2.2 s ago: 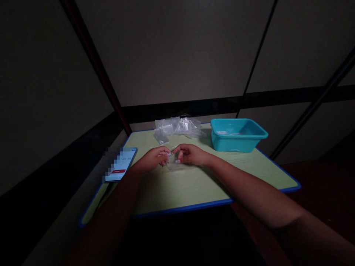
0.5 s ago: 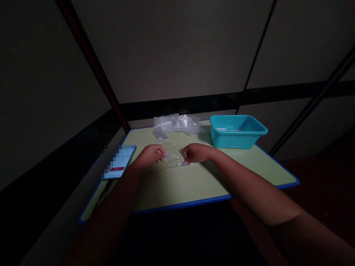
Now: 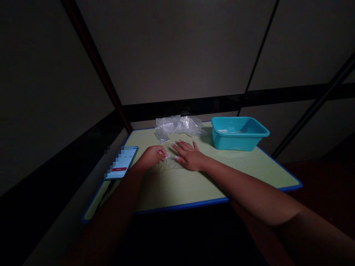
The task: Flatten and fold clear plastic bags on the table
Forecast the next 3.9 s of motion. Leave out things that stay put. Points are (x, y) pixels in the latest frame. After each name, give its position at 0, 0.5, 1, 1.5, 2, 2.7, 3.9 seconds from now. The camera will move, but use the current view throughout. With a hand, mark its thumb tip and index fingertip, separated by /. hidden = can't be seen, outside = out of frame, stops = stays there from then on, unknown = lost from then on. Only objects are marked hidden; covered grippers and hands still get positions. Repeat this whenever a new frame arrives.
left hand: (165, 156)/(166, 157) (174, 154)/(171, 143) (179, 159)/(177, 148) (176, 160)/(172, 149) (157, 153)/(150, 147) (173, 158)/(166, 147) (159, 150)/(157, 145)
right hand: (176, 158)/(172, 145) (176, 160)/(174, 146) (183, 152)/(181, 139) (179, 157)/(177, 145) (178, 157)/(176, 144) (182, 173)/(178, 145) (182, 168)/(177, 150)

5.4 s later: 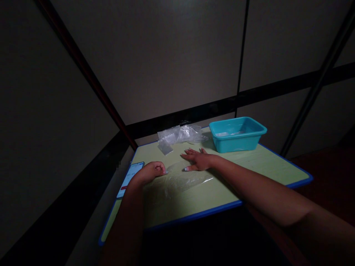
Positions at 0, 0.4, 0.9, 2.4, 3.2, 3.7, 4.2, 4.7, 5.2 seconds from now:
left hand: (166, 174)/(164, 174) (167, 174)/(163, 176) (180, 171)/(175, 156) (171, 158)/(167, 152) (184, 163)/(179, 156) (169, 161)/(158, 155) (162, 153)/(155, 147) (140, 148)/(154, 150) (138, 147)/(147, 158)

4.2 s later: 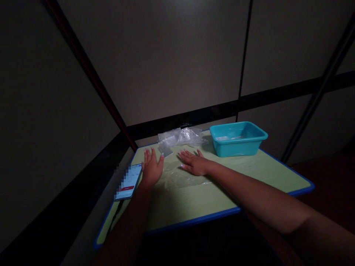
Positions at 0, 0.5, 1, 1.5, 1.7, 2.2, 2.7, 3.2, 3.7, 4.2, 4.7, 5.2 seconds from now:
left hand: (162, 155)/(155, 149) (140, 149)/(154, 152) (138, 149)/(146, 160) (133, 150)/(143, 161) (135, 149)/(144, 160) (142, 148)/(147, 159) (147, 148)/(152, 160) (182, 176)/(177, 159) (177, 166)/(172, 155) (174, 163)/(171, 155) (173, 163)/(172, 155) (175, 164)/(174, 159)
right hand: (181, 167)/(177, 154) (183, 163)/(180, 156) (185, 155)/(186, 158) (186, 155)/(189, 159) (185, 157)/(191, 162) (181, 167)/(185, 169) (196, 188)/(188, 184) (193, 174)/(193, 178) (199, 202)/(184, 199) (200, 205)/(182, 193) (196, 209)/(177, 193) (194, 206)/(177, 191)

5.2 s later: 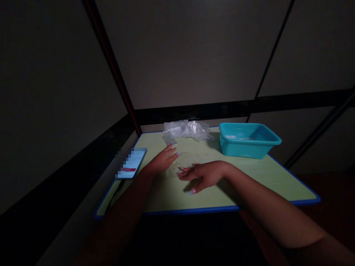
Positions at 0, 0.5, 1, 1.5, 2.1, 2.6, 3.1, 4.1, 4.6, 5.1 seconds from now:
left hand: (178, 154)/(177, 150) (182, 162)/(181, 153) (176, 164)/(182, 154) (180, 164)/(182, 159) (179, 164)/(177, 162) (183, 168)/(184, 164) (169, 163)/(179, 161) (166, 156)/(165, 155) (166, 152)/(165, 153) (165, 148)/(164, 152)
right hand: (193, 197)/(177, 180) (191, 178)/(181, 174) (188, 166)/(179, 161) (188, 159)/(184, 157) (189, 164)/(187, 163) (188, 164)/(186, 165) (187, 162)/(186, 165) (192, 164)/(194, 165) (197, 163)/(197, 164) (199, 158)/(201, 162)

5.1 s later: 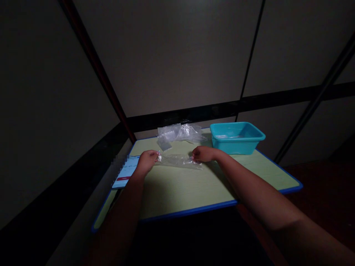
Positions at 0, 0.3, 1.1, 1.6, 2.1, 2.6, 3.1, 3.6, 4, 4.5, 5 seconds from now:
left hand: (160, 153)/(160, 157) (158, 151)/(159, 156) (161, 148)/(164, 152) (166, 155)/(166, 160) (164, 154)/(165, 160) (163, 154)/(162, 161) (163, 155)/(161, 162) (162, 156)/(161, 162) (163, 157)/(160, 161) (188, 171)/(190, 158) (178, 163)/(182, 154)

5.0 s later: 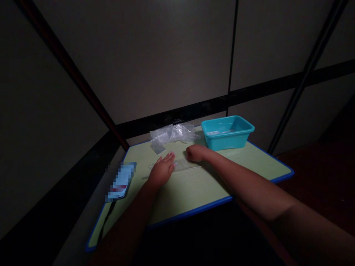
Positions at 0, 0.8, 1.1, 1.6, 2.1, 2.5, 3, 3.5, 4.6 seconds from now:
left hand: (174, 165)/(177, 156) (177, 169)/(176, 159) (177, 169)/(175, 159) (168, 163)/(165, 155) (170, 168)/(172, 159) (171, 168)/(170, 158) (170, 169)/(170, 159) (172, 167)/(171, 158) (169, 167)/(164, 156)
right hand: (188, 158)/(189, 156) (190, 158)/(191, 155) (193, 155)/(191, 155) (173, 168)/(169, 154) (173, 168)/(169, 157) (179, 172)/(174, 158) (171, 171)/(169, 157) (174, 171)/(173, 158) (188, 176)/(186, 164)

